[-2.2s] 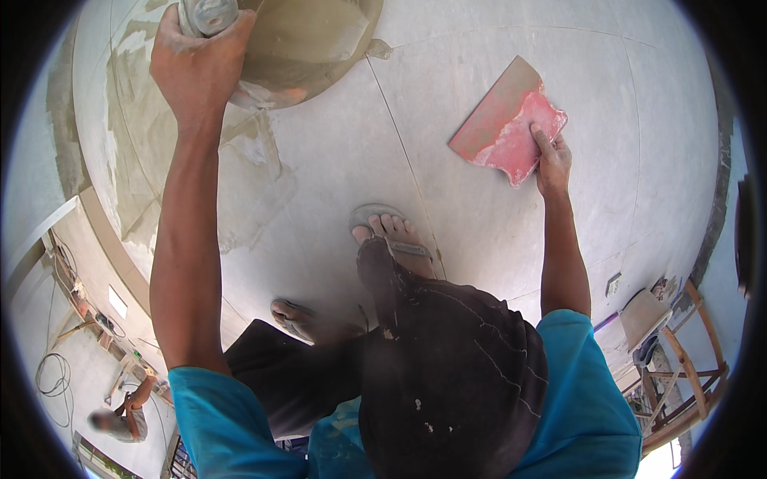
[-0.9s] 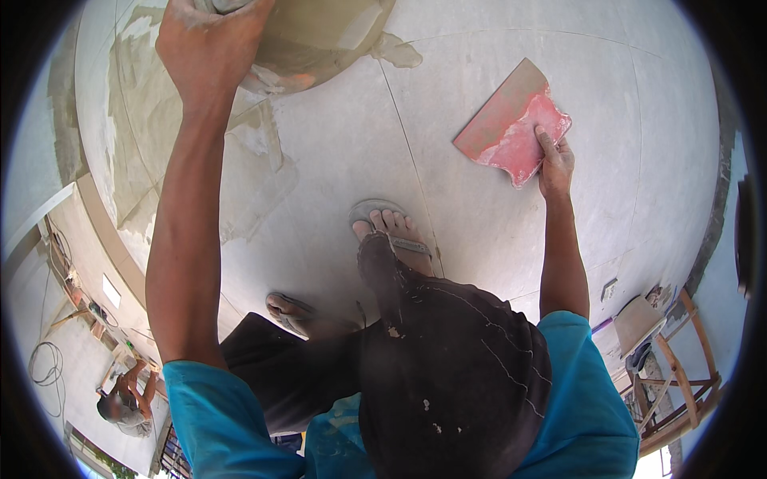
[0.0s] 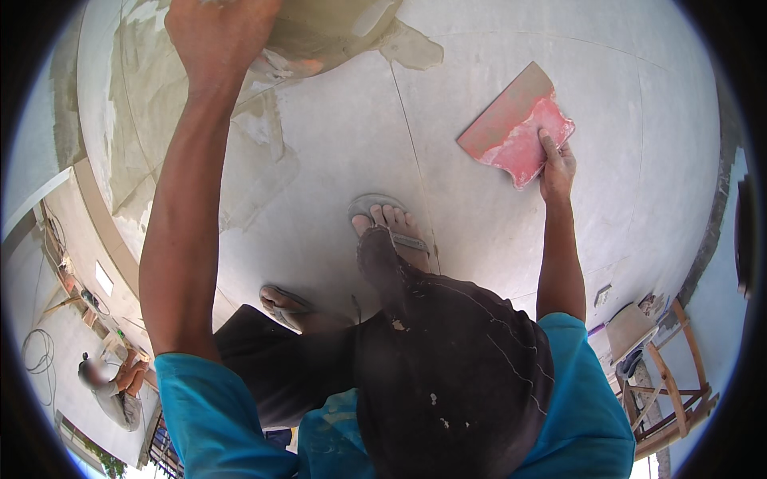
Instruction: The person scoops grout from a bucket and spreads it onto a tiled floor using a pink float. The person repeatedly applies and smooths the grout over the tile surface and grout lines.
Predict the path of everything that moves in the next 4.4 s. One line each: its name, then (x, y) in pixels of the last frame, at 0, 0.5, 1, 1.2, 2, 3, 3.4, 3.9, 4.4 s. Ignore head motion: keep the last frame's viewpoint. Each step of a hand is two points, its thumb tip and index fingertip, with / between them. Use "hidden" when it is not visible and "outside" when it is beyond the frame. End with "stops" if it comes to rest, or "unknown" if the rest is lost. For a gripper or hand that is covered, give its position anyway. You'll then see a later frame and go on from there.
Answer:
pink grout float: (518, 127) (517, 126) (517, 126) (517, 124) (302, 185) (259, 176) (259, 147) (225, 133) (237, 47)
grout-coated bucket: (314, 26) (316, 25) (317, 25) (312, 22) (121, 158) (187, 282) (192, 280) stops
putty knife with gray handle: hidden hidden hidden hidden (99, 224) (188, 318) (192, 314) (185, 320) (191, 313)
left hand: outside outside outside outside (89, 220)/(94, 211) (186, 317)/(188, 302) (190, 312)/(194, 299) (188, 309)/(194, 298) (191, 306)/(196, 300)
right hand: (545, 133)/(545, 124) (544, 133)/(544, 124) (545, 134)/(544, 124) (543, 135)/(546, 123) (307, 221)/(274, 196) (256, 207)/(232, 178) (257, 182)/(235, 152) (214, 171)/(197, 145) (214, 79)/(213, 45)

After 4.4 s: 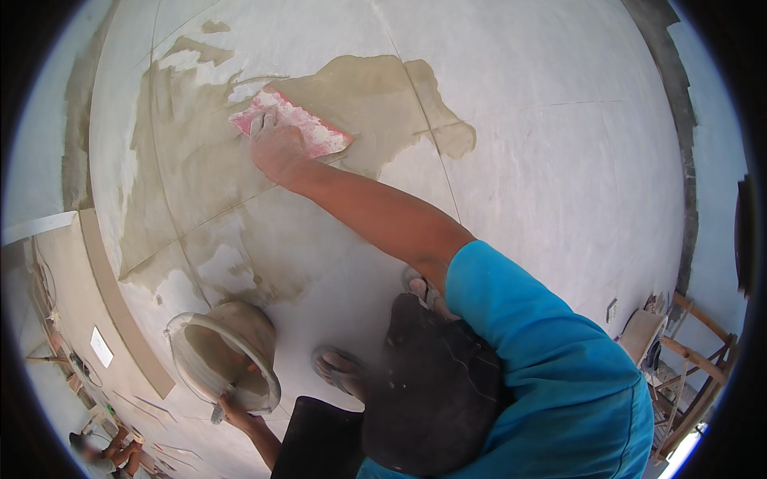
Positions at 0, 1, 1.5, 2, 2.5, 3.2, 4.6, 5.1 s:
pink grout float: (291, 122) (297, 83) (328, 240) (320, 159) (285, 151) (308, 57) (346, 160) (404, 201)
left hand: (221, 392)/(223, 386) (208, 399)/(206, 395) (187, 420)/(193, 403) (186, 423)/(192, 403) (190, 426)/(195, 406) stops
right hand: (266, 151)/(266, 116) (256, 93)/(273, 64) (313, 274)/(294, 240) (305, 201)/(295, 157) (262, 177)/(258, 134) (259, 64)/(290, 39) (323, 201)/(321, 150) (407, 241)/(384, 205)

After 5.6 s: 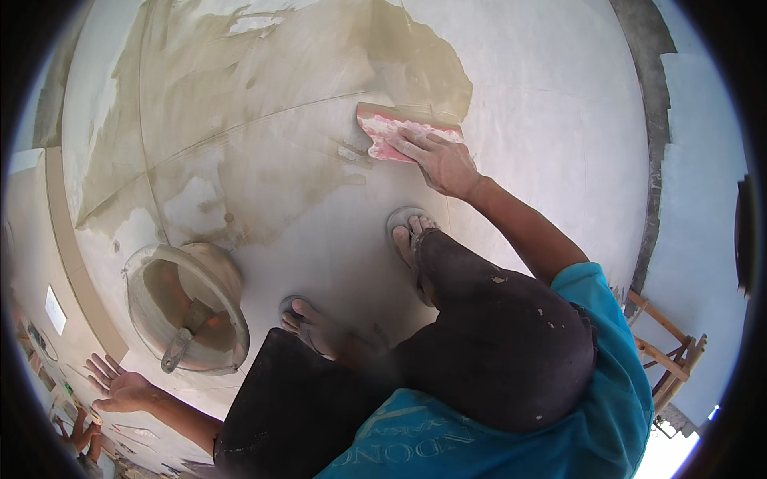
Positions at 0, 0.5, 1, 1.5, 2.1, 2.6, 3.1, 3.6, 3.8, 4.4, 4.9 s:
pink grout float: (405, 132) (524, 135) (490, 114) (504, 92) (491, 36) (377, 8) (361, 14) (381, 62) (379, 55) (406, 84) (404, 24)
left hand: (95, 406)/(90, 373) (65, 361)/(63, 319) (105, 302)/(118, 260) (182, 410)/(176, 369) (418, 400)/(382, 391) (423, 367)/(401, 356) (453, 413)/(430, 398) (432, 400)/(413, 379) (435, 401)/(416, 380) (426, 389)/(406, 370) (420, 391)/(396, 374)
right hand: (422, 162)/(392, 138) (538, 138)/(538, 131) (505, 117)/(505, 106) (518, 88)/(515, 80) (499, 29)/(495, 18) (395, 5)/outside outside (413, 43)/(391, 50) (408, 34)/(387, 40) (427, 61)/(412, 67) (431, 22)/(416, 17)

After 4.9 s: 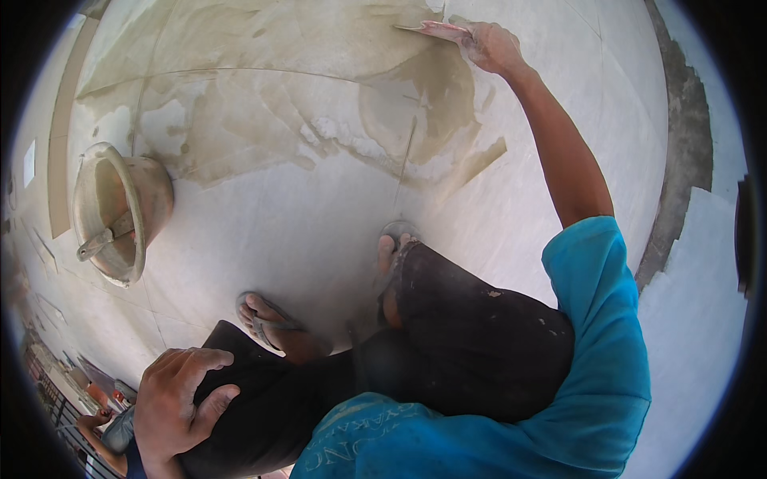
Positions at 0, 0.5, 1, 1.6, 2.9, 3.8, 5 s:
pink grout float: (436, 31) (523, 103) (510, 113) (473, 147) (519, 129) (432, 75) (331, 14)
left hand: (236, 390)/(220, 360) (232, 389)/(216, 356) (234, 390)/(215, 358) (235, 387)/(217, 356) (232, 383)/(217, 352) (244, 374)/(235, 345) (254, 395)/(241, 366)
right hand: (464, 39)/(453, 30) (530, 101)/(528, 92) (523, 110)/(523, 102) (485, 160)/(475, 141) (536, 129)/(538, 115) (443, 65)/(453, 52) outside

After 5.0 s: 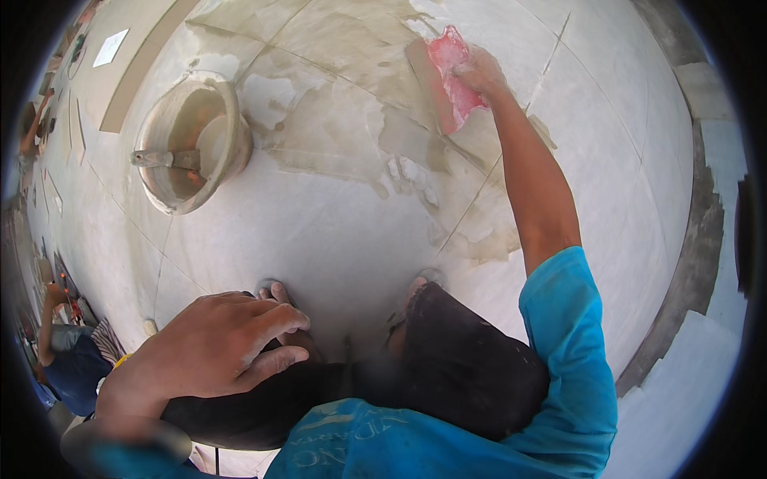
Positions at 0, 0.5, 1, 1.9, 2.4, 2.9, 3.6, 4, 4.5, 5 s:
pink grout float: (446, 80) (452, 217) (375, 116) (437, 85) (460, 65) (387, 56) (410, 180) (329, 114) (426, 74) (440, 125)
left hand: (299, 361)/(298, 330) (296, 381)/(294, 345) (297, 330)/(294, 312) (267, 214)/(250, 220) (268, 216)/(249, 224) (260, 218)/(242, 225) (261, 216)/(243, 223) unknown
right hand: (456, 69)/(457, 56) (471, 236)/(452, 225) (414, 128)/(395, 109) (454, 72)/(458, 52) (466, 56)/(460, 37) (390, 37)/(387, 16) (426, 199)/(399, 193) (346, 133)/(319, 125) (435, 63)/(438, 49) (451, 121)/(460, 108)

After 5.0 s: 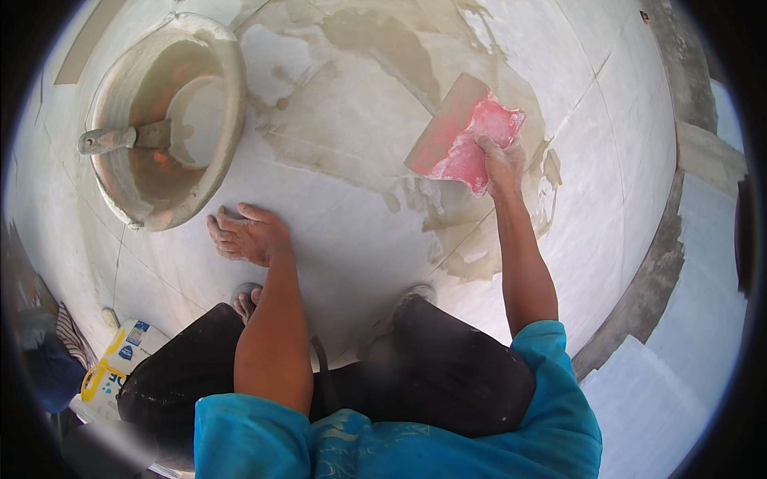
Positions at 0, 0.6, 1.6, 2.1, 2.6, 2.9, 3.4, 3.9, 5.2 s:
pink grout float: (465, 135) (427, 37) (382, 71) (295, 44) (415, 130) (425, 136) (440, 147) (400, 164) (408, 114)
right hand: (480, 136)/(492, 123) (435, 27)/(441, 20) (432, 43)/(428, 39) (357, 12)/(357, 8) (440, 133)/(434, 135) (451, 30)/(444, 21) (464, 166)/(446, 146) (378, 188)/(378, 157) (444, 98)/(437, 86)

